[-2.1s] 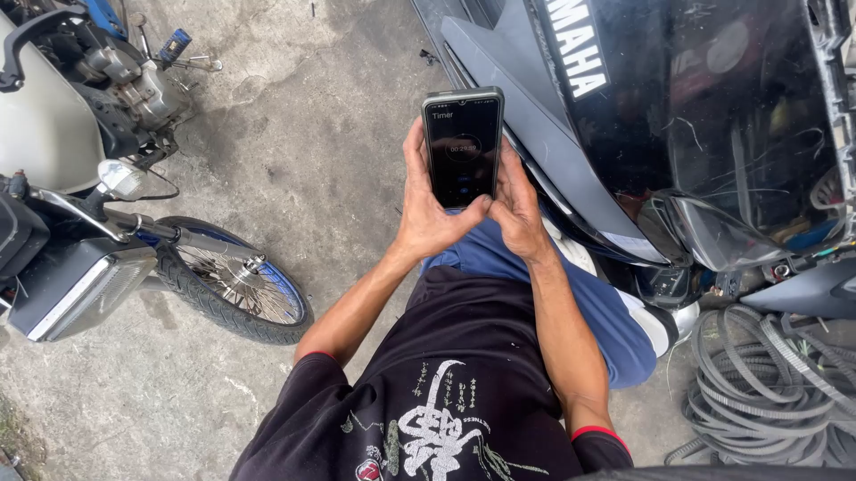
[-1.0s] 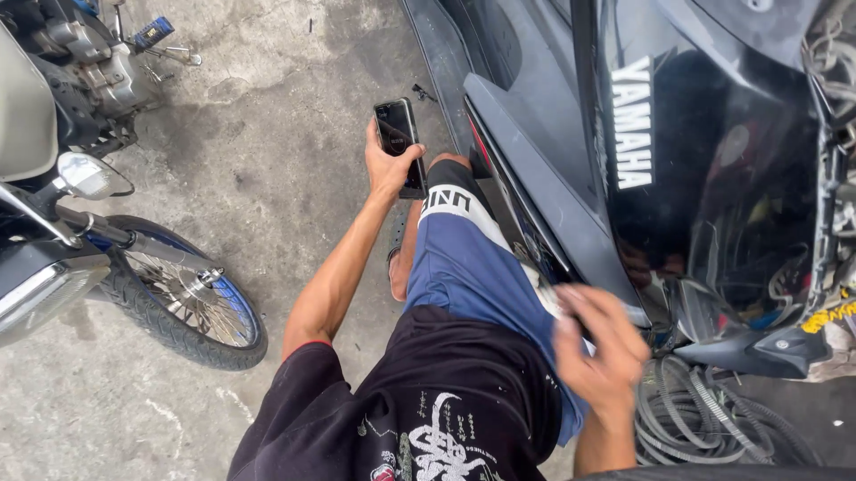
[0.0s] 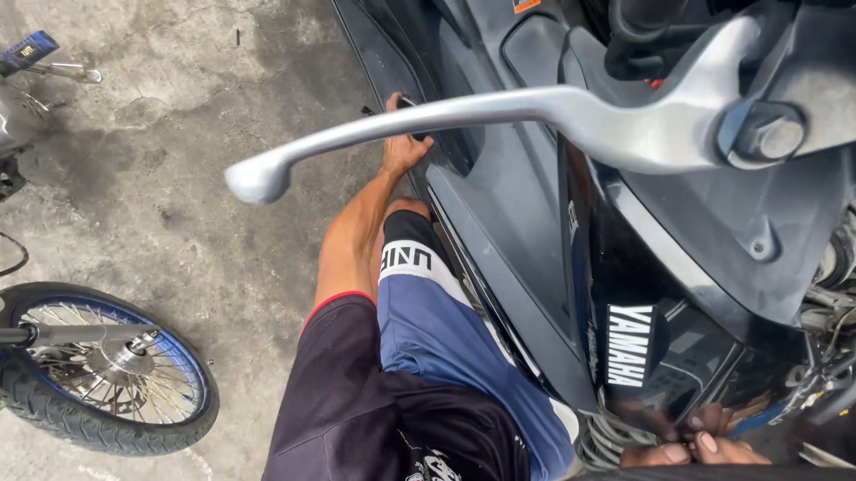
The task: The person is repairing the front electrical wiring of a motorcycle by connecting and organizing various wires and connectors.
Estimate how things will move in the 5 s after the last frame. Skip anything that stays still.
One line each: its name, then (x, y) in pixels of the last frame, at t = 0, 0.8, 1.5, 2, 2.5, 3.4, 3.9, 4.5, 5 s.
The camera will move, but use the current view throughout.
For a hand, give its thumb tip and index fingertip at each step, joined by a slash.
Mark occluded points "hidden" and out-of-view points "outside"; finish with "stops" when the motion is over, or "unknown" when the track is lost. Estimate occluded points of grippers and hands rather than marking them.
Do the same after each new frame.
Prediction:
black smartphone: (412, 115) (442, 120) (456, 131) hidden hidden hidden hidden hidden hidden
bundle of thin yellow, blue and black wires with connectors: hidden hidden hidden (793, 141) (793, 141) (781, 181) (790, 184) stops
left hand: (435, 133)/(399, 88) (452, 134)/(431, 98) (458, 163)/(435, 106) (469, 308)/(468, 261) outside outside outside outside outside
right hand: (697, 424)/(680, 436) (693, 419)/(706, 411) (674, 422)/(692, 415) (733, 426)/(722, 407) (823, 451)/(822, 439) outside outside outside outside

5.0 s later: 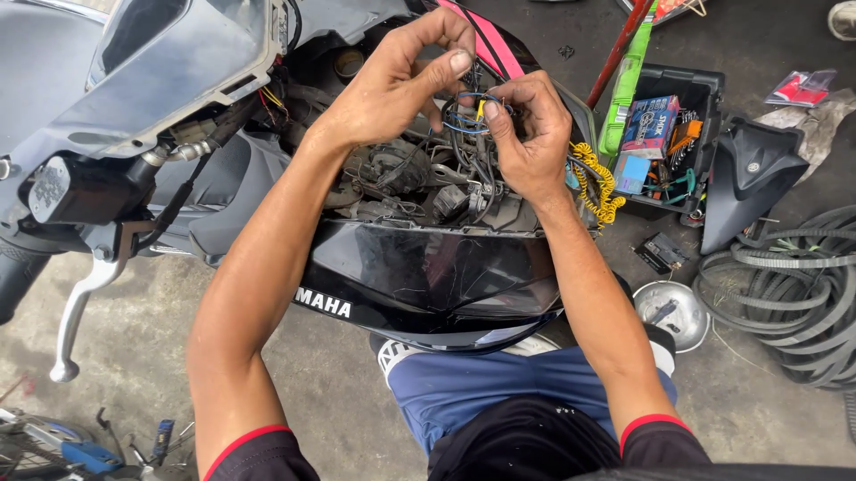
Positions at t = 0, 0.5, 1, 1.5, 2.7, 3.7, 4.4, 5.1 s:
bundle of thin yellow, blue and black wires with connectors: (480, 108) (494, 104) (480, 110) (188, 124) (469, 113) (468, 114) (472, 116) (475, 114)
left hand: (469, 57)/(468, 64) (491, 169)/(478, 120) (476, 87)/(472, 69) (202, 124)/(210, 119) (440, 103)/(448, 103) (451, 113)/(455, 108) (466, 122)/(457, 98) (463, 99)/(458, 93)
right hand: (490, 102)/(494, 99) (495, 99)/(494, 93) (493, 100)/(492, 94) (254, 117)/(244, 108) (467, 114)/(470, 110) (469, 113)/(464, 111) (470, 115)/(472, 115) (481, 108)/(479, 105)

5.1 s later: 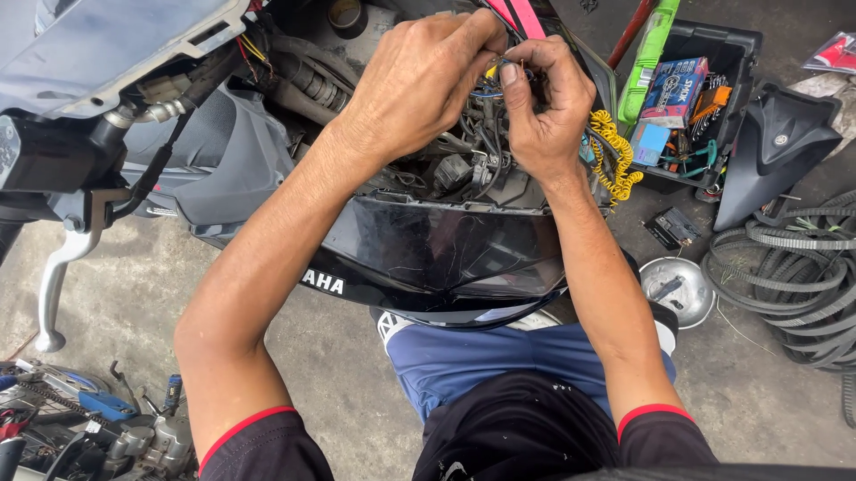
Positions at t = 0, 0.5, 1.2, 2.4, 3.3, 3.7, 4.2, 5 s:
bundle of thin yellow, blue and black wires with connectors: (495, 72) (497, 70) (516, 58) (515, 59) (511, 70) (509, 75) (496, 73) (504, 72)
left hand: (492, 54)/(487, 47) (472, 70)/(501, 28) (506, 66)/(491, 71) (519, 60)/(486, 70) (471, 27)/(494, 16) (483, 84)/(501, 75) (491, 61)/(493, 63) (493, 56)/(502, 55)
right hand: (513, 65)/(510, 62) (513, 67)/(509, 67) (530, 52)/(531, 52) (537, 55)/(544, 56) (564, 49)/(555, 44) (560, 49)/(553, 45) (508, 76)/(515, 61) (515, 66)/(517, 64)

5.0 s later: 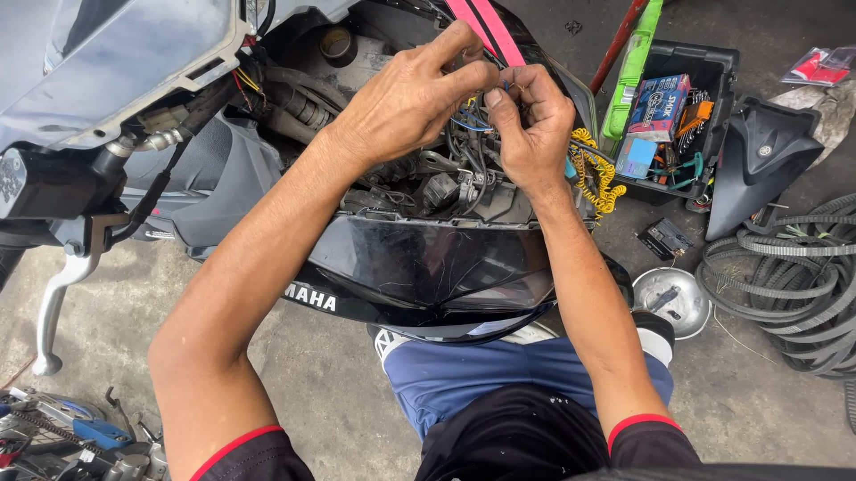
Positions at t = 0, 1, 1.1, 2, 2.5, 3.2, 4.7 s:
left hand: (472, 82)/(480, 81) (462, 97)/(467, 93) (464, 97)/(466, 90) (454, 84)/(451, 98) (454, 104)/(491, 68) (444, 92)/(481, 46) (467, 97)/(474, 98)
right hand: (494, 90)/(496, 88) (503, 93)/(507, 85) (500, 95)/(503, 86) (487, 99)/(495, 94) (504, 91)/(503, 85) (495, 95)/(499, 82) (509, 95)/(502, 66)

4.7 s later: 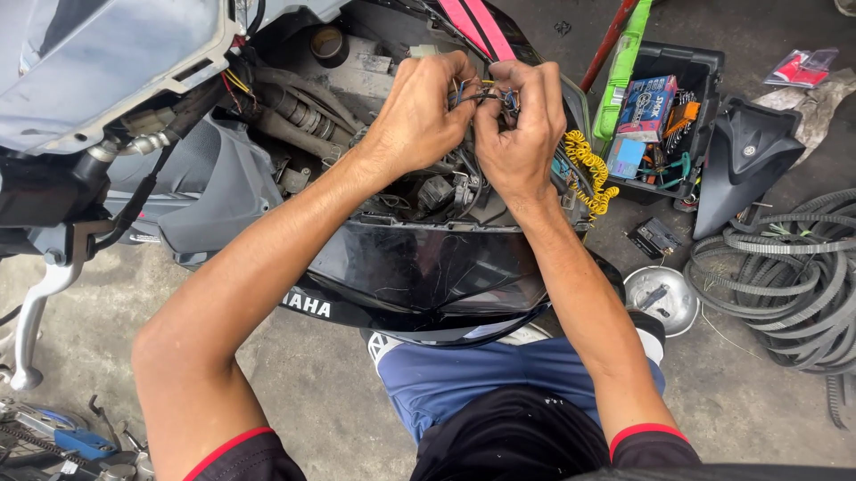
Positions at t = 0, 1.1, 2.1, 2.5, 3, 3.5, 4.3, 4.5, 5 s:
bundle of thin yellow, blue and black wires with connectors: (484, 95) (479, 98) (467, 106) (464, 106) (463, 109) (465, 106) (460, 103) (459, 106) (453, 111)
left hand: (461, 101)/(468, 102) (450, 95)/(461, 93) (456, 83)/(455, 93) (436, 97)/(448, 93) (435, 98)/(461, 91) (467, 92)/(452, 88) (442, 100)/(454, 105) (435, 101)/(454, 100) (443, 108)/(446, 109)
right hand: (503, 99)/(497, 71) (489, 92)/(508, 76) (466, 116)/(478, 121) (469, 123)/(480, 120) (476, 122)/(484, 115) (478, 118)/(484, 115) (500, 126)/(493, 115) (475, 109)/(472, 100) (460, 108)/(461, 107)

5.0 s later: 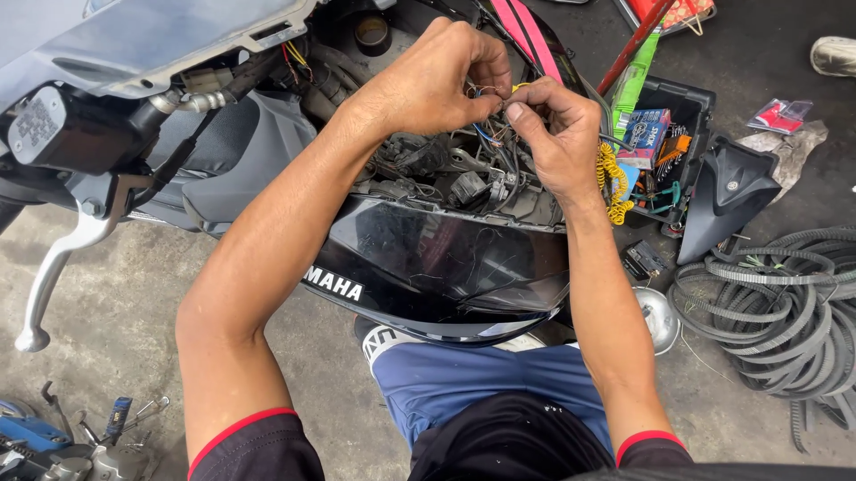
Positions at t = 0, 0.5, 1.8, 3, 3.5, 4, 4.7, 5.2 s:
bundle of thin yellow, blue and black wires with connectors: (504, 106) (522, 102) (514, 106) (514, 103) (525, 115) stops
left hand: (496, 101)/(500, 103) (506, 103)/(506, 95) (498, 101)/(504, 102) (495, 101)/(503, 100) (514, 107)/(511, 106) (505, 98)/(512, 94) (514, 111)/(518, 104) (531, 112)/(515, 96)
right hand: (510, 104)/(510, 104) (520, 102)/(519, 111) (520, 112)/(515, 119) (523, 107)/(522, 109) (531, 108)/(535, 119) (520, 120)/(535, 98) (525, 118)/(517, 123) (529, 116)/(524, 104)

